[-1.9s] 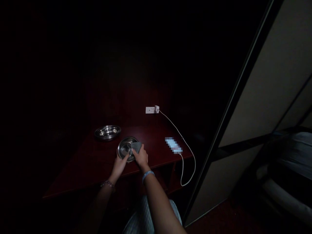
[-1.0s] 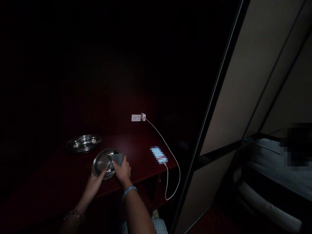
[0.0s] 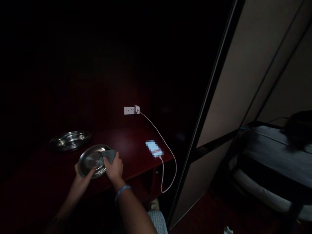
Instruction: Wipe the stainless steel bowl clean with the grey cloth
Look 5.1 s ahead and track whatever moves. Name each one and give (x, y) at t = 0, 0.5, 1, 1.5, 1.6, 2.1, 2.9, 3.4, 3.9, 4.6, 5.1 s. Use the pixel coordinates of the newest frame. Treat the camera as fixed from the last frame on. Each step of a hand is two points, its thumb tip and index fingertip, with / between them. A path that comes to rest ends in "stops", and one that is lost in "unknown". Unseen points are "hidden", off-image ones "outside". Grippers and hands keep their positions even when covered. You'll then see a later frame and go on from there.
small stainless steel bowl: (95, 162) (99, 160) (102, 158) (103, 161) (102, 160) (103, 162) (95, 158) (110, 148) (109, 151) (107, 144) (105, 148)
grey cloth: (109, 156) (112, 155) (115, 154) (115, 154) (114, 154) (96, 151) (107, 146) (116, 153) (118, 149) stops
left hand: (96, 164)/(85, 159) (97, 164)/(94, 160) (97, 165)/(95, 157) (94, 166)/(97, 159) (94, 165)/(97, 159) (96, 165)/(99, 157) (89, 161)/(92, 158) (105, 152)/(103, 148) (102, 150)/(103, 143) (102, 146)/(101, 143) (100, 145)/(100, 141)

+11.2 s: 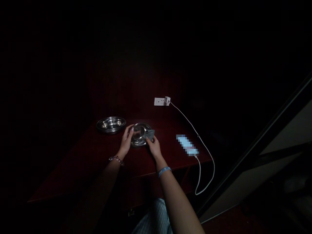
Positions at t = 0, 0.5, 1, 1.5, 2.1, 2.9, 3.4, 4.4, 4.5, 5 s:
small stainless steel bowl: (140, 135) (139, 133) (141, 136) (146, 131) (146, 134) (146, 133) (144, 136) (145, 135) (144, 135) (144, 139)
left hand: (133, 128)/(135, 125) (130, 127)/(133, 125) (133, 128)/(136, 126) (144, 136)/(139, 124) (142, 137)/(142, 125) (143, 136)/(140, 126) (139, 133)/(139, 127) (141, 139)/(142, 133) (139, 137)/(140, 134) (138, 132)/(141, 132)
right hand: (146, 137)/(147, 135) (149, 135)/(147, 132) (148, 135)/(148, 135) (149, 134)/(149, 134) (151, 135)/(152, 134) (150, 135)/(151, 134) (151, 135)/(151, 135) (153, 135)/(153, 134) (153, 134)/(154, 132) (155, 136)/(156, 128)

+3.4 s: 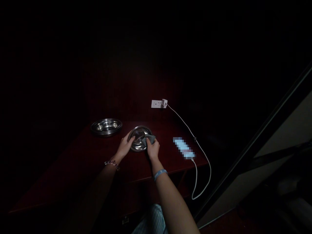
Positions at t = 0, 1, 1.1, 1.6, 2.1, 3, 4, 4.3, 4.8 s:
grey cloth: (150, 139) (151, 139) (152, 137) (151, 135) (145, 136) (137, 140) (138, 138) (135, 142) (159, 133)
left hand: (135, 136)/(135, 129) (137, 141)/(138, 135) (135, 139)/(136, 136) (135, 134)/(137, 134) (134, 133)/(137, 134) (136, 135)/(138, 138) (134, 134)/(138, 136) (132, 133)/(136, 135) (126, 130)/(130, 132)
right hand: (147, 137)/(147, 137) (149, 137)/(150, 136) (150, 137)/(151, 134) (151, 139)/(152, 130) (146, 140)/(148, 134) (136, 145)/(135, 138) (140, 142)/(139, 134) (134, 146)/(133, 140) (158, 138)/(158, 135)

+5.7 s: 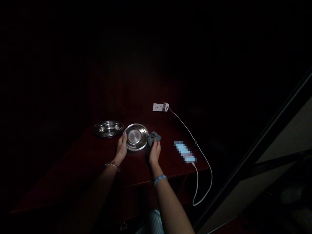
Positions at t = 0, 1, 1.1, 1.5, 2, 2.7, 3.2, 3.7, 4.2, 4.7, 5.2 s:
small stainless steel bowl: (136, 137) (140, 140) (141, 140) (144, 137) (145, 140) (145, 139) (143, 141) (140, 143) stops
left hand: (125, 133)/(129, 131) (133, 135)/(134, 130) (134, 136)/(134, 129) (142, 143)/(137, 129) (137, 142)/(139, 129) (145, 145)/(139, 132) (137, 145)/(139, 136) (133, 143)/(135, 141) (134, 143)/(137, 141) stops
right hand: (156, 139)/(152, 137) (147, 140)/(146, 139) (147, 139)/(146, 139) (145, 139)/(145, 139) (146, 140)/(147, 139) (149, 140)/(148, 140) (150, 141)/(150, 141) (151, 139)/(151, 141) (157, 139)/(157, 139) (152, 140)/(154, 138) (148, 142)/(150, 139)

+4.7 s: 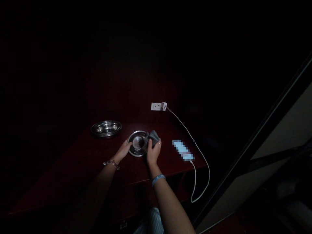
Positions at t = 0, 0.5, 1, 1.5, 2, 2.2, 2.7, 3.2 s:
small stainless steel bowl: (139, 144) (140, 143) (141, 144) (142, 146) (141, 146) (141, 146) (140, 143) (135, 136)
grey cloth: (153, 138) (148, 140) (144, 140) (142, 141) (137, 145) (136, 148) (151, 140) (155, 138)
left hand: (133, 142)/(136, 139) (133, 142)/(135, 138) (136, 140)/(138, 138) (135, 137)/(139, 140) (134, 137)/(139, 140) (134, 136)/(138, 140) (132, 134)/(137, 139) (123, 132)/(128, 133)
right hand: (151, 139)/(152, 137) (146, 141)/(149, 138) (146, 144)/(147, 137) (144, 145)/(144, 138) (136, 147)/(136, 143) (135, 149)/(136, 147) (151, 140)/(150, 137) (156, 140)/(154, 137)

